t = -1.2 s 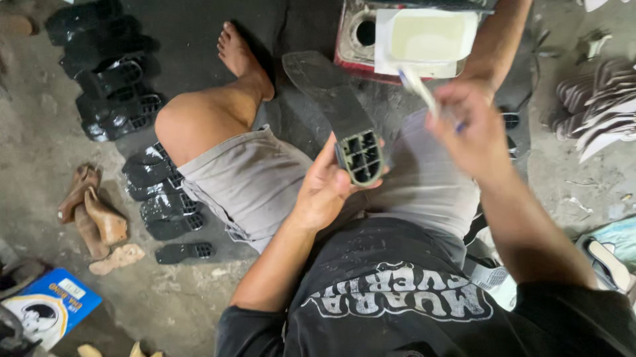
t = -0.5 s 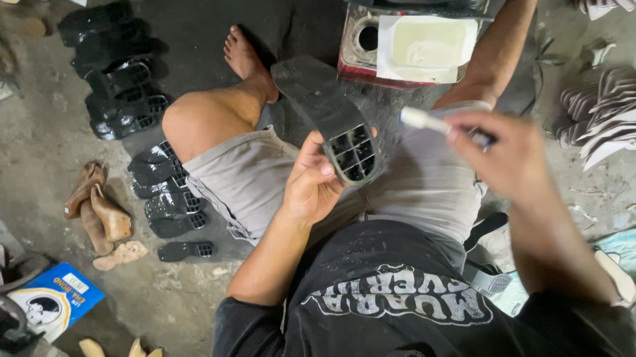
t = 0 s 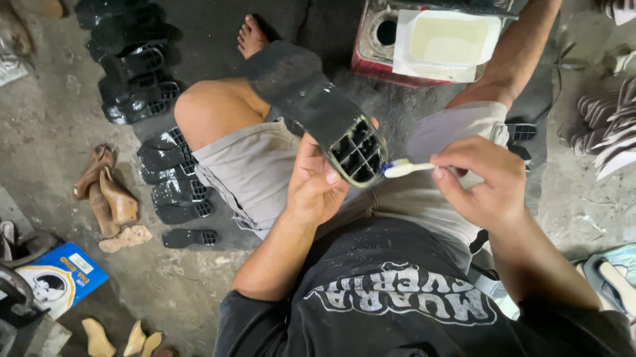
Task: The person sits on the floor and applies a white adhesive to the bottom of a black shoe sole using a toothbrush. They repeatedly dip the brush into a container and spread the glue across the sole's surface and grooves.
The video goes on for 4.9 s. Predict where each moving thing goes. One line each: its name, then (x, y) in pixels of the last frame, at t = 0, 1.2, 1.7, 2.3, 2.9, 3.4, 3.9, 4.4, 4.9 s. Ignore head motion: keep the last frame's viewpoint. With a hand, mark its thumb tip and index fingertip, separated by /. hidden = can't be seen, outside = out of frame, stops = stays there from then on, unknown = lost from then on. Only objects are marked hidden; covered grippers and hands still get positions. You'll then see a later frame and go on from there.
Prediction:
white and blue toothbrush: (427, 167) (389, 196) (420, 111) hidden hidden outside outside (491, 149) (510, 48)
black shoe sole with grid heel: (316, 107) (314, 212) (219, 161) (170, 193) (171, 219) (201, 229) stops
black shoe sole with grid heel: outside outside outside outside outside outside outside (384, 115) (375, 195)
left hand: (340, 179)/(337, 131) (360, 176)/(334, 154) (310, 193)/(297, 169) (155, 202)/(162, 185) (177, 228)/(187, 229) (196, 162)/(177, 150) (234, 185)/(215, 172) (355, 99)/(326, 44) (359, 155)/(402, 133)
right hand: (437, 160)/(438, 153) (403, 182)/(408, 179) (422, 119)/(427, 114) (426, 109)/(432, 102) (441, 98)/(452, 89) outside outside (453, 178)/(449, 142) (527, 63)/(523, 51)

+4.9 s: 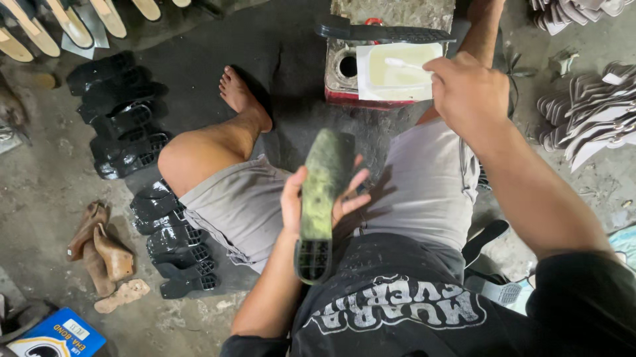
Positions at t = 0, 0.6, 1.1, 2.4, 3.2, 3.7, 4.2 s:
white and blue toothbrush: (419, 67) (401, 146) (361, 188) (407, 134) (417, 74) (374, 156) (371, 151)
black shoe sole with grid heel: (320, 203) (334, 194) (343, 193) (327, 200) (344, 188) (349, 166) (349, 168)
left hand: (301, 169)/(342, 148) (268, 162)/(330, 132) (270, 161)/(337, 129) (247, 180)/(335, 158) (284, 174)/(338, 159) (267, 166)/(335, 132) (260, 175)/(333, 132)
right hand: (435, 78)/(430, 69) (410, 154)/(405, 141) (373, 187)/(367, 180) (415, 133)/(414, 127) (439, 82)/(434, 76) (384, 161)/(382, 156) (384, 156)/(384, 152)

